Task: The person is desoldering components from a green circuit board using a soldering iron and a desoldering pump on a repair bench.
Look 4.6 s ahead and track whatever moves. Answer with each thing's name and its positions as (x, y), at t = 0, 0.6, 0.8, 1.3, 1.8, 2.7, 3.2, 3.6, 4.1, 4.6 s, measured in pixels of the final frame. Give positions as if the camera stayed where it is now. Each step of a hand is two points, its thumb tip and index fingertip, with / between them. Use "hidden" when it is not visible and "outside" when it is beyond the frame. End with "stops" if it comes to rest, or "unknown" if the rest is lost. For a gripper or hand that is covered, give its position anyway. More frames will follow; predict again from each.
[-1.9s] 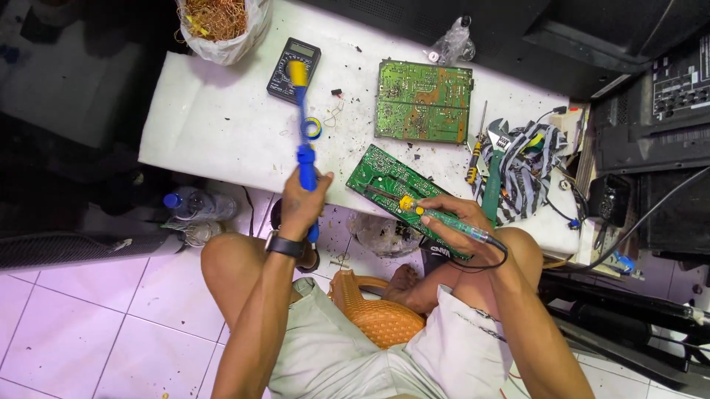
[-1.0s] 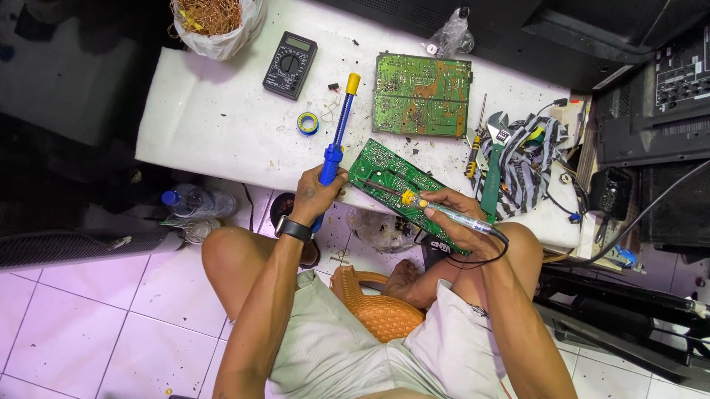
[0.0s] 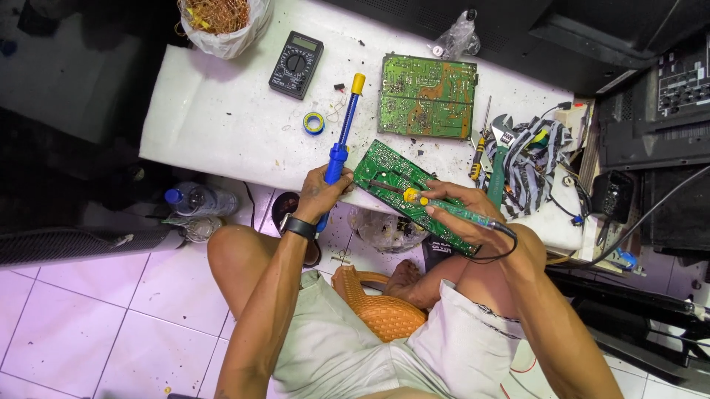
soldering iron with green handle and yellow collar: (429, 202) (430, 207) (431, 206) (433, 205) (433, 203) (424, 197) (422, 190) (423, 188) (426, 200) (431, 204)
right hand: (432, 210)/(423, 200) (428, 215)/(427, 203) (429, 215)/(427, 203) (430, 211)/(428, 199) (431, 208)/(428, 199) (421, 203)/(419, 195) (416, 194)/(415, 188) (417, 189)/(415, 186) (424, 204)/(420, 194) (428, 209)/(423, 197)

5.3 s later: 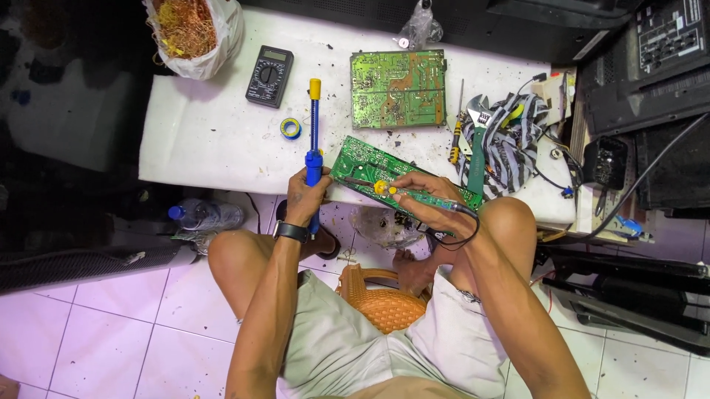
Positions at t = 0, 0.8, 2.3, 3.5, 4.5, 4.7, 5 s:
blue desoldering pump with yellow cap: (314, 161) (311, 135) (319, 133) stops
soldering iron with green handle and yellow collar: (399, 193) (419, 169) (424, 177) (431, 169) (457, 154) (451, 154) (441, 153)
long dark green circuit board: (404, 181) (403, 179) (424, 192) (404, 176) (401, 168) (397, 172) (396, 173)
left hand: (332, 179)/(330, 174) (318, 157)/(306, 140) (339, 172)/(332, 164) (352, 170)/(352, 150) (366, 159)/(347, 143) (362, 159)/(345, 150) (358, 163)/(343, 153)
right hand: (397, 195)/(393, 188) (412, 181)/(410, 168) (407, 204)/(410, 185) (409, 208)/(419, 169) (425, 181)/(439, 159) (420, 182)/(434, 158) (412, 180)/(426, 158)

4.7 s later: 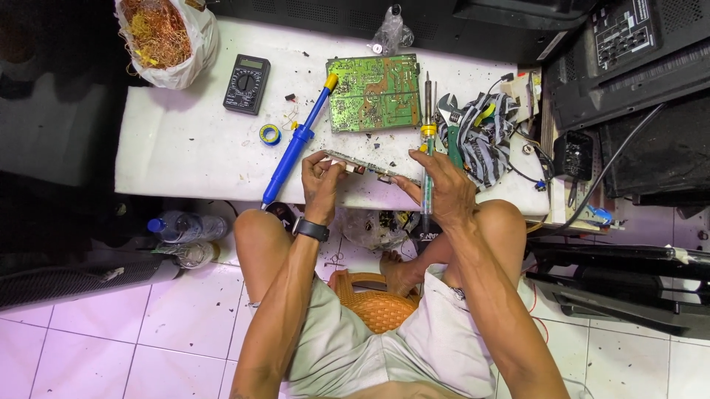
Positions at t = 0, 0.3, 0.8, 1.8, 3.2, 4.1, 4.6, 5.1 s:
soldering iron with green handle and yellow collar: (428, 151) (419, 151) (406, 163) (398, 196) (396, 202) (399, 199) (388, 190) (375, 184)
long dark green circuit board: (377, 171) (377, 172) (382, 178) (396, 177) stops
left hand: (344, 161)/(326, 153) (340, 165)/(325, 156) (319, 159)/(324, 160) (323, 186)/(322, 166) (323, 187)/(325, 172) stops
right hand: (400, 179)/(413, 155) (392, 178)/(405, 156) (390, 197)/(391, 172) (392, 203)/(386, 188) (387, 202)/(388, 192) (390, 199)/(393, 188) (380, 192)/(378, 180) (366, 183)/(362, 176)

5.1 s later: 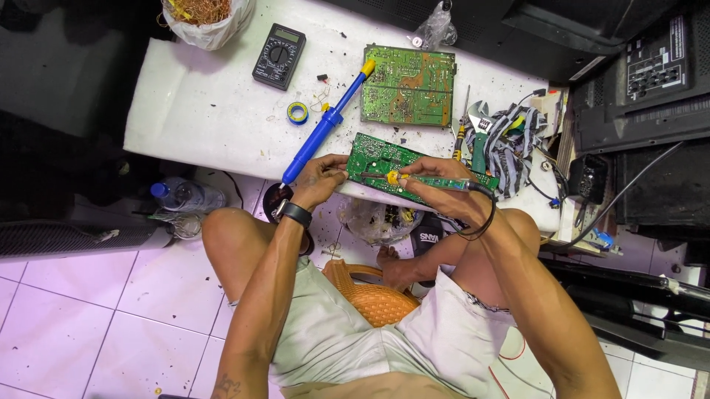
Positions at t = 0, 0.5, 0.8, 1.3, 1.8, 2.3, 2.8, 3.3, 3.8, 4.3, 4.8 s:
soldering iron with green handle and yellow collar: (412, 180) (407, 177) (409, 175) (412, 214) (411, 213) (417, 207) (417, 207) (419, 205) stops
right hand: (404, 178)/(399, 170) (398, 176)/(393, 169) (401, 173)/(398, 167) (404, 213)/(406, 202) (405, 216)/(406, 205) (412, 208)/(412, 198) (412, 207)/(412, 198) (414, 202)/(411, 194) stops

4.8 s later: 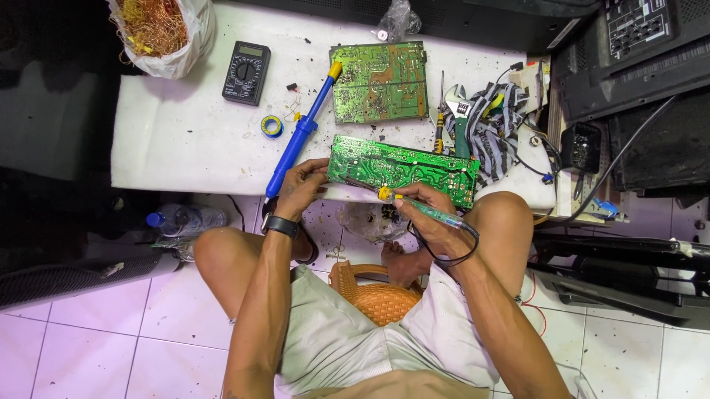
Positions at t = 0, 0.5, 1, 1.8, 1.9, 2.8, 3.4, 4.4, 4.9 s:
soldering iron with green handle and yellow collar: (403, 201) (426, 194) (419, 215) stops
right hand: (396, 200)/(395, 191) (419, 187)/(419, 179) (410, 216)/(411, 205) (413, 214)/(413, 205) (414, 213)/(415, 204) (411, 214)/(412, 205) stops

